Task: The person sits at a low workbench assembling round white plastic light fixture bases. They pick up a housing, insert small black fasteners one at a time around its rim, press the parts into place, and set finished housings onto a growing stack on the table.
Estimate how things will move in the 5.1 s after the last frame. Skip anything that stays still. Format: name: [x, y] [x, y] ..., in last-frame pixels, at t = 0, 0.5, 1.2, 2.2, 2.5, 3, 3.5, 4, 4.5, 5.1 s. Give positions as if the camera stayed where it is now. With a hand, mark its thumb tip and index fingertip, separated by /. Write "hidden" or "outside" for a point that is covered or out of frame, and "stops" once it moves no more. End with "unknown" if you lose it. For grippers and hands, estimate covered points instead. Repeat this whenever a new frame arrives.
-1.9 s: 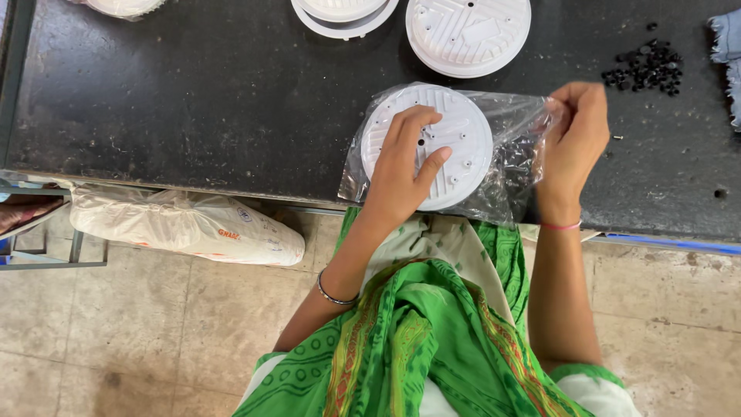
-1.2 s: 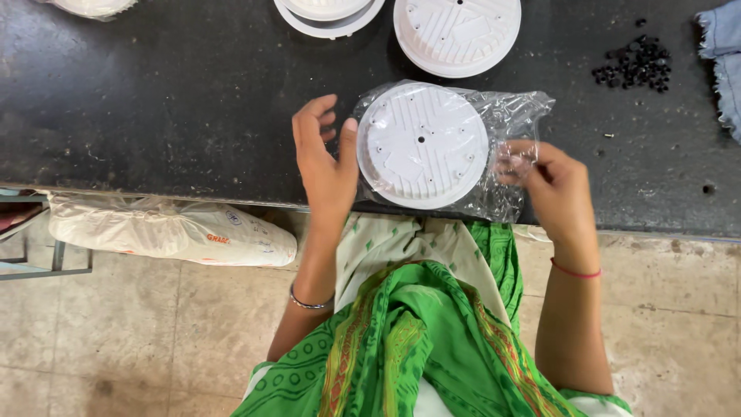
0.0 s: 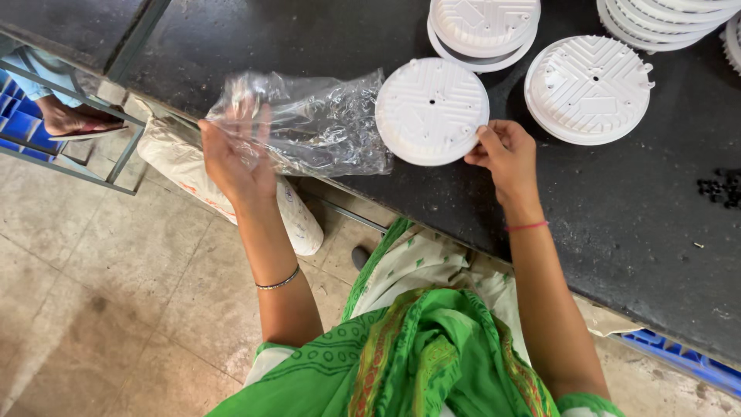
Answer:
white ribbed round housing: [432, 111] [431, 102] [431, 102] [431, 102] [431, 102] [431, 102] [431, 102] [449, 94] [347, 47] [294, 25]
clear plastic bag: [303, 125] [453, 195] [559, 336] hidden hidden hidden hidden hidden hidden hidden
pair of stacked white housings: [483, 25] [483, 25] [483, 25] [483, 25] [483, 25] [483, 25] [483, 25] [483, 25] [483, 25] [490, 4]
left hand: [201, 123]/[220, 110] [422, 131]/[437, 139] [543, 349]/[560, 330] [525, 312]/[526, 289] [530, 311]/[533, 286] [520, 304]/[525, 282] [552, 283]/[553, 266] [510, 138]/[530, 113] [395, 82]/[406, 62] [517, 76]/[556, 14]
right hand: [483, 126]/[480, 126] [451, 207]/[448, 169] [566, 351]/[573, 321] [579, 271]/[593, 269] [574, 285]/[588, 282] [635, 304]/[648, 306] [582, 242]/[598, 239] [587, 254]/[606, 251] [581, 289]/[605, 283] [569, 320]/[575, 300]

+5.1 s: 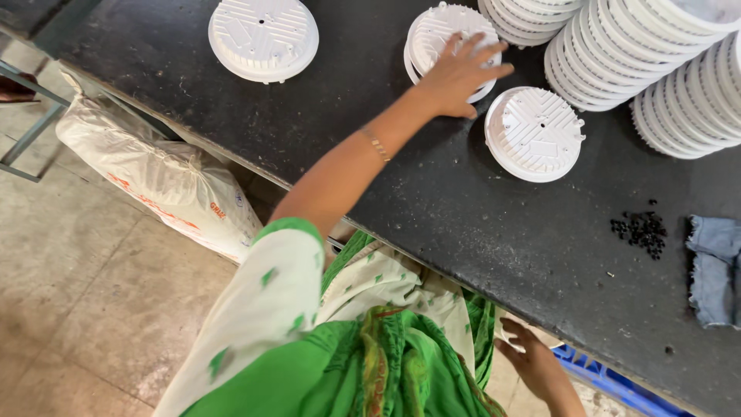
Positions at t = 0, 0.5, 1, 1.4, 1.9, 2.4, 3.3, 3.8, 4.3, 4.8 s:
pair of stacked white housings: [452, 50] [389, 11] [367, 7] [351, 5] stops
white ribbed round housing: [535, 132] [535, 132] [535, 132] [527, 134] [524, 137] [500, 169] stops
left hand: [470, 117]/[506, 70] [431, 50]/[454, 25] unknown
right hand: [500, 343]/[506, 325] [497, 348]/[502, 329] [492, 358]/[494, 328] [573, 207]/[573, 196] [574, 144]/[565, 141] [638, 182]/[637, 179] [609, 272]/[616, 259] [604, 269]/[608, 264] [610, 270]/[609, 267] [618, 267]/[617, 263]

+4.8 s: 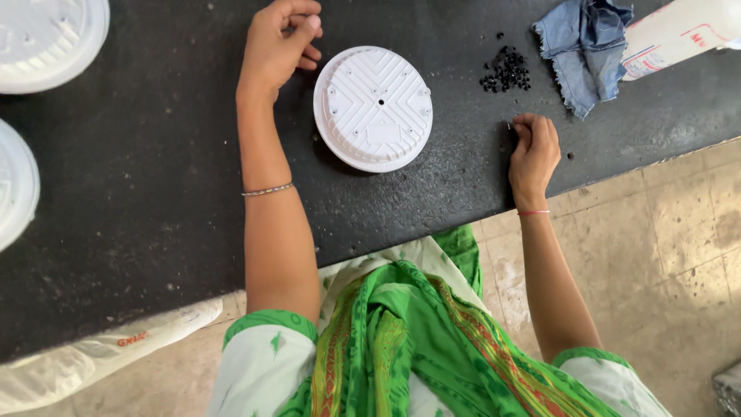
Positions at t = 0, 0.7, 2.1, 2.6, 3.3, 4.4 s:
white ribbed round housing: [375, 108] [375, 108] [375, 108] [388, 105] stops
small silver screw: [509, 125] [508, 125] hidden hidden [440, 90] [439, 90]
left hand: [315, 21]/[317, 10] [336, 16]/[334, 0] [349, 32]/[346, 19] [355, 48]/[354, 46] [358, 56]/[358, 52] [359, 56]/[358, 53]
right hand: [524, 126]/[522, 124] [526, 121]/[523, 116] [530, 124]/[528, 121] [515, 104]/[513, 103] [455, 84]/[448, 82] [449, 88]/[443, 80]

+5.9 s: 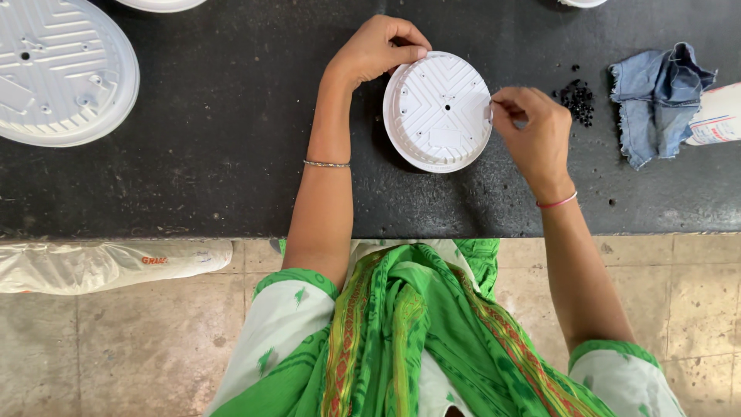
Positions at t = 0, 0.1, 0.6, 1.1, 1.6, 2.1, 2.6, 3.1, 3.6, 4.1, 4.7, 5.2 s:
small silver screw: [491, 104] [490, 104] [490, 113] [490, 122] [491, 124] [492, 124] [490, 122] [425, 104] [408, 107] hidden hidden [408, 106]
right hand: [496, 106]/[498, 97] [495, 106]/[498, 97] [504, 120]/[508, 111] [496, 125]/[499, 115] [497, 127]/[501, 117] [500, 127]/[504, 116] [494, 126]/[498, 117] [436, 108]/[434, 96] [418, 109]/[413, 99] [416, 112]/[413, 104] [420, 112]/[414, 105] [415, 109]/[412, 97]

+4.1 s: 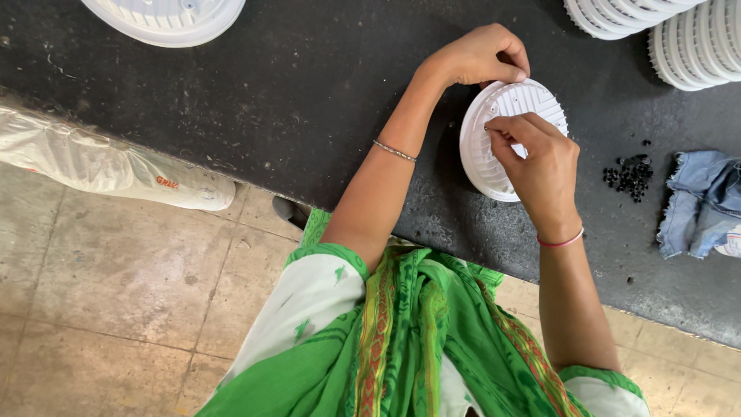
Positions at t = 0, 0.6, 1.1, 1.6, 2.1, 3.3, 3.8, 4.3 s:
white ribbed round housing: [515, 139] [515, 139] [514, 138] [516, 139] [516, 139] [506, 141] [498, 141] [516, 147]
left hand: [522, 79]/[521, 76] [521, 79]/[520, 76] [522, 79]/[522, 75] [521, 80]/[521, 76] [522, 79]/[521, 77] [512, 82]/[516, 77] [511, 80]/[514, 77] [508, 87]/[511, 72]
right hand: [492, 135]/[494, 126] [498, 137]/[495, 128] [493, 132]/[495, 119] [492, 130]/[497, 122] [503, 113]/[505, 103] [494, 117]/[502, 104] [597, 205]/[599, 202] [616, 211]/[626, 206]

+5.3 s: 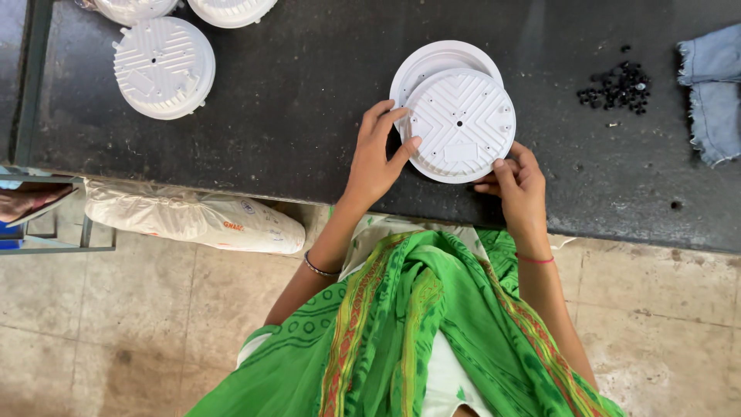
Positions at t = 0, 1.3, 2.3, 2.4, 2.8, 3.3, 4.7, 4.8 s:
white ribbed round housing: [460, 125] [447, 137] [454, 138] [454, 137] [455, 134] stops
left hand: [415, 140]/[401, 109] [397, 117]/[408, 116] [412, 116]/[415, 111] [417, 116]/[417, 111] [428, 119]/[423, 106] stops
right hand: [500, 159]/[499, 141] [509, 135]/[499, 124] [596, 109]/[603, 101] [579, 110]/[585, 99] [465, 131]/[463, 118] [460, 131]/[456, 119] [467, 138]/[459, 69] [466, 139]/[458, 69]

